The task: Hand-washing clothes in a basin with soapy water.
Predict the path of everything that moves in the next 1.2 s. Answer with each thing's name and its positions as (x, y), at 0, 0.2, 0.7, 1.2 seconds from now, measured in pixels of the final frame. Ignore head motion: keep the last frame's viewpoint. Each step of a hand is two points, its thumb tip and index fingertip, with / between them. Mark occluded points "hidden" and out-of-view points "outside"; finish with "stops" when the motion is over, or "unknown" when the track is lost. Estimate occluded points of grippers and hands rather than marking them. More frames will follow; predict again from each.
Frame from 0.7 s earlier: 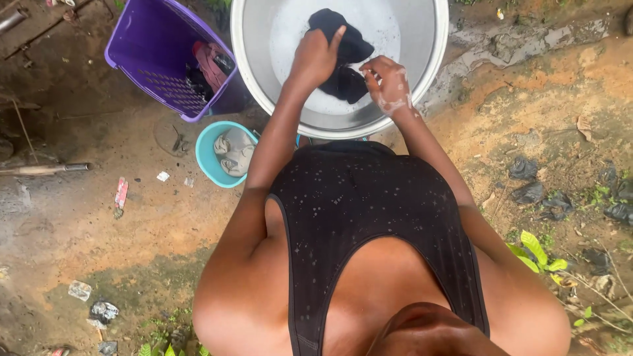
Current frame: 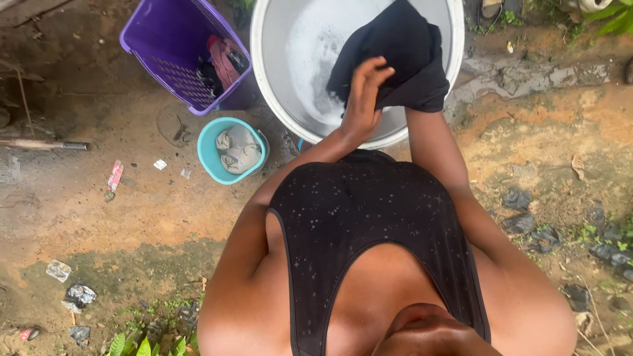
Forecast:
black garment: (398, 57) (405, 53) (418, 81) (413, 106)
left hand: (380, 101)/(397, 81) (397, 98)/(418, 76) (407, 90)/(395, 76) (421, 145)/(418, 132)
right hand: (402, 56)/(407, 31) (398, 58)/(403, 33) (415, 102)/(418, 80) (422, 158)/(424, 140)

